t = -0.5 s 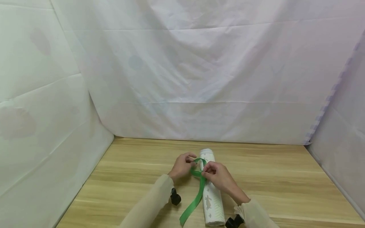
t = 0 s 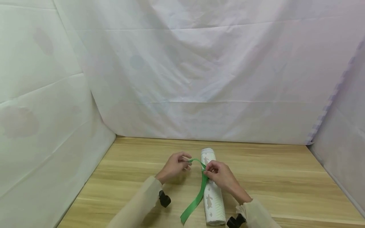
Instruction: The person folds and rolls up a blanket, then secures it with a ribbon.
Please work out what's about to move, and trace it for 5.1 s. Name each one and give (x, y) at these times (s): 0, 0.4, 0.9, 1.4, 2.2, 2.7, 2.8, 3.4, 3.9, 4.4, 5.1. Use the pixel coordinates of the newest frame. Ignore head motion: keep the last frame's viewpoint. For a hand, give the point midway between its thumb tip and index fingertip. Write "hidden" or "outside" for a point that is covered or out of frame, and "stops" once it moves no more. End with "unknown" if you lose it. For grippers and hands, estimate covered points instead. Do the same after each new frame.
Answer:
left hand: (190, 162) (195, 181) (215, 196) (230, 198) (221, 215) (204, 183) (203, 179) (209, 172) (206, 172) (207, 176) (211, 179)
right hand: (206, 174) (205, 173) (206, 171) (207, 173) (207, 173) (207, 174) (207, 174) (206, 173) (208, 189) (216, 181) (217, 179)

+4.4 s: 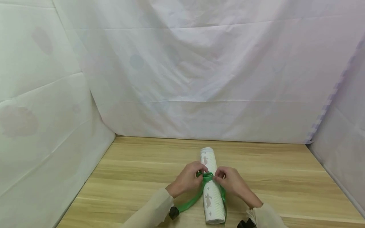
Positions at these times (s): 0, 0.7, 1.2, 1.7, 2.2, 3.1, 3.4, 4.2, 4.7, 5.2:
right hand: (215, 180) (216, 178) (211, 174) (210, 174) (211, 174) (213, 174) (211, 175) (212, 175) (217, 172) (222, 172)

